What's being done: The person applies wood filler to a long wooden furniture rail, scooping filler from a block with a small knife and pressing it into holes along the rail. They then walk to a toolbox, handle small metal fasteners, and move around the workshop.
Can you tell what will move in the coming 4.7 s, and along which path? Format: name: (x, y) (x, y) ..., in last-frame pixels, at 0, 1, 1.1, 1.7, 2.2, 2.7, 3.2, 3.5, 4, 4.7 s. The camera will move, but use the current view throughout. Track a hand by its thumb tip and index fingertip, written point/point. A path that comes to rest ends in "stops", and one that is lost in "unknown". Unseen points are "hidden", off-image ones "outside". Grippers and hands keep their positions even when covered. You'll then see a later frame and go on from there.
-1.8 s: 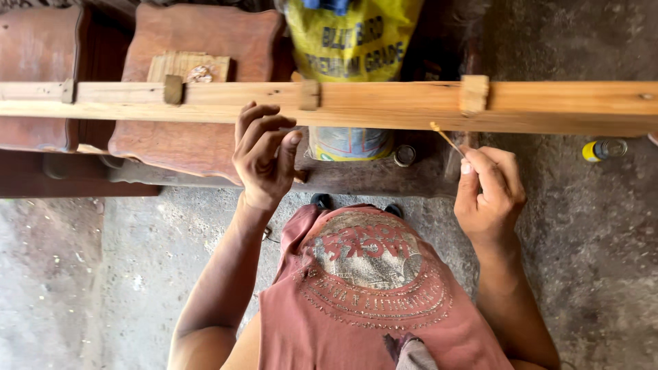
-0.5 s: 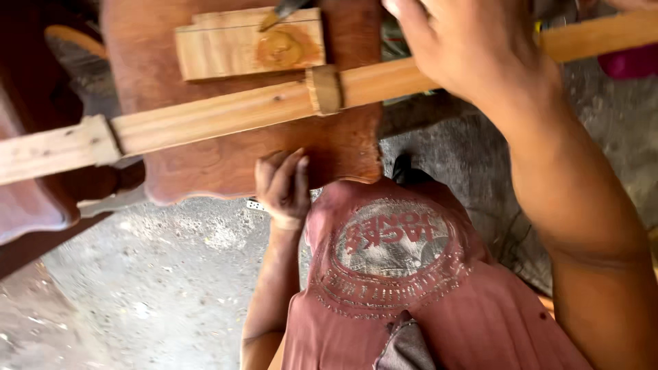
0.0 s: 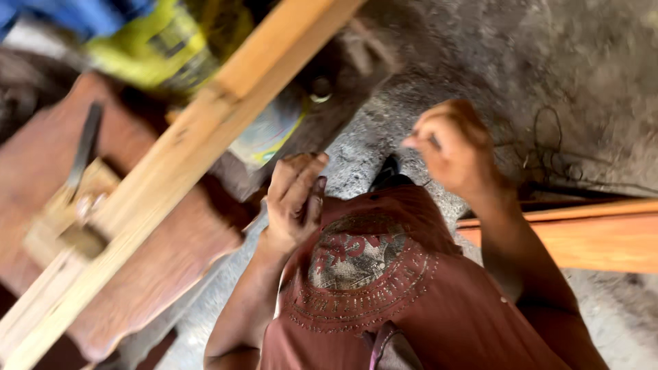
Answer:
left hand: (315, 183)/(318, 167) outside outside outside outside outside outside outside outside outside
right hand: (408, 137)/(427, 139) outside outside outside outside outside outside outside outside outside

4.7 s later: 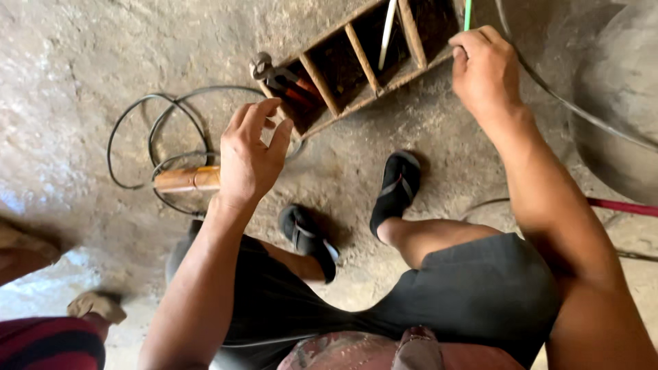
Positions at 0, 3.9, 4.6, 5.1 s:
bunch of small dark nails: hidden (370, 91) (308, 103) (298, 102)
left hand: (285, 124)/(275, 104) (342, 71)/(331, 57) (313, 68)/(342, 77) (297, 76)/(323, 79)
right hand: (457, 44)/(450, 38) (374, 102)/(381, 97) (320, 109)/(316, 101) (323, 101)/(320, 95)

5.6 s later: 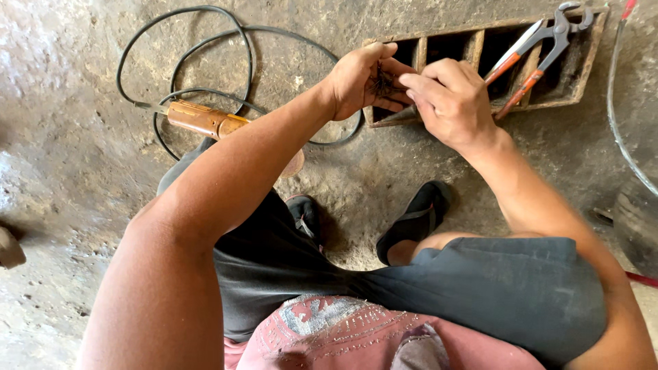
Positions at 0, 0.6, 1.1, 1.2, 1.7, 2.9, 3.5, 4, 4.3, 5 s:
bunch of small dark nails: (381, 82) (387, 84) (381, 84) (378, 79) (372, 73) (380, 76) (388, 83) (392, 81) (394, 80) (399, 78)
left hand: (400, 37)/(425, 72) (397, 28)/(426, 78) (387, 23)/(420, 79) (383, 20)/(417, 73) (381, 32)/(404, 63) (377, 23)/(412, 72) (372, 24)/(409, 64) (368, 26)/(404, 56) (374, 28)/(410, 70) (380, 27)/(418, 74)
right hand: (409, 91)/(406, 80) (401, 98)/(400, 87) (405, 90)/(413, 93) (405, 92)/(414, 94) (415, 85)/(416, 78) (389, 96)/(384, 93) (416, 93)/(418, 93) (402, 95)/(404, 91) (392, 88)/(391, 91) (410, 80)/(415, 78)

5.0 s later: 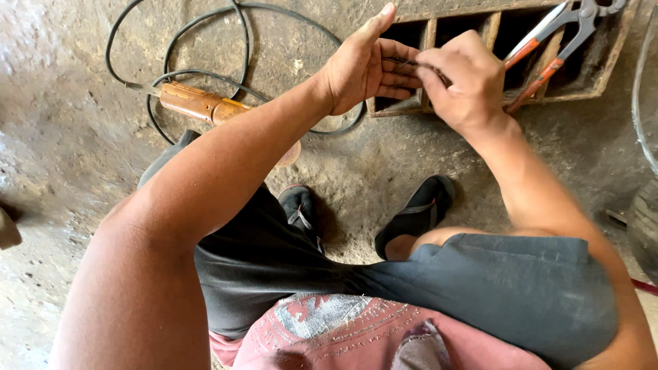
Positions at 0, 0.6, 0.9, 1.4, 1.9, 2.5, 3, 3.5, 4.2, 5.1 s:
bunch of small dark nails: (409, 63) hidden hidden hidden hidden hidden hidden hidden (404, 76) (397, 75)
left hand: (390, 3)/(430, 58) (404, 56)/(428, 50) (414, 59)/(424, 26) (401, 38)/(410, 45) (414, 15)/(421, 52) (414, 19)/(408, 45) (398, 14)/(385, 43) (376, 21)/(368, 51) (412, 39)/(425, 67) (396, 18)/(431, 59)
right hand: (420, 65)/(426, 62) (478, 57)/(464, 63) (477, 40)/(465, 51) (517, 14)/(495, 27) (452, 55)/(430, 60) (415, 76)/(423, 77) (387, 74)/(401, 76) (403, 77)/(412, 79) (421, 78)/(421, 74) (410, 77)/(414, 58)

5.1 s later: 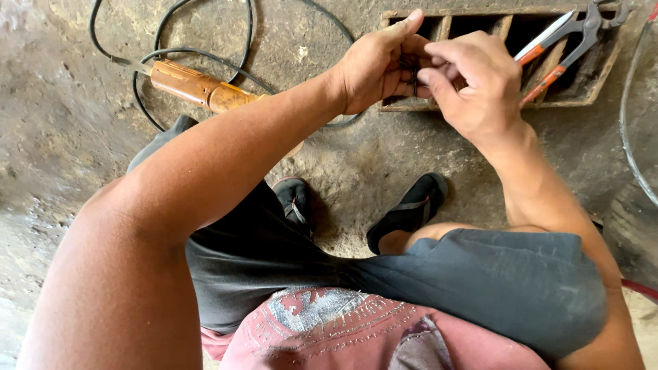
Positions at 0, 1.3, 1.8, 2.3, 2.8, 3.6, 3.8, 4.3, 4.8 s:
bunch of small dark nails: (409, 70) (406, 51) (402, 53) hidden hidden hidden hidden hidden hidden
left hand: (415, 11)/(444, 56) outside/(441, 27) outside/(439, 32) unknown
right hand: (427, 72)/(435, 53) (424, 94)/(448, 71) (477, 72)/(480, 79) (446, 73)/(443, 74) (404, 71)/(415, 76) (498, 51)/(509, 48) outside unknown

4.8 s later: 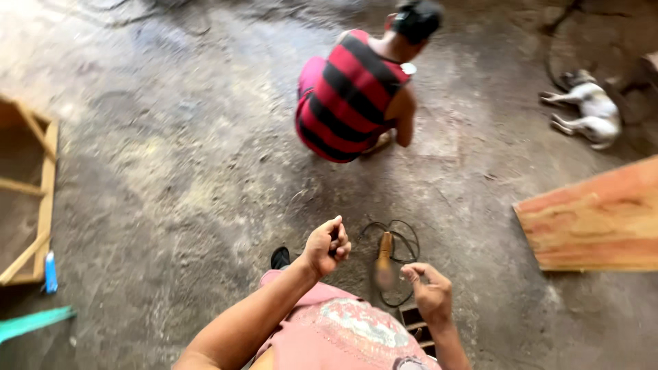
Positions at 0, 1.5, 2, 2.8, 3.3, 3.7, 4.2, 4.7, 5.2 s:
bunch of small dark nails: (334, 243) (119, 48) (104, 34) (80, 12) hidden hidden hidden hidden hidden
left hand: (339, 218)/(337, 236) (107, 39)/(113, 39) outside (59, 15)/(65, 13) (53, 96)/(59, 98) (23, 174)/(28, 179) outside outside outside
right hand: (407, 270)/(407, 267) (141, 12)/(141, 12) outside outside (35, 79)/(34, 84) (6, 174)/(2, 177) outside outside outside

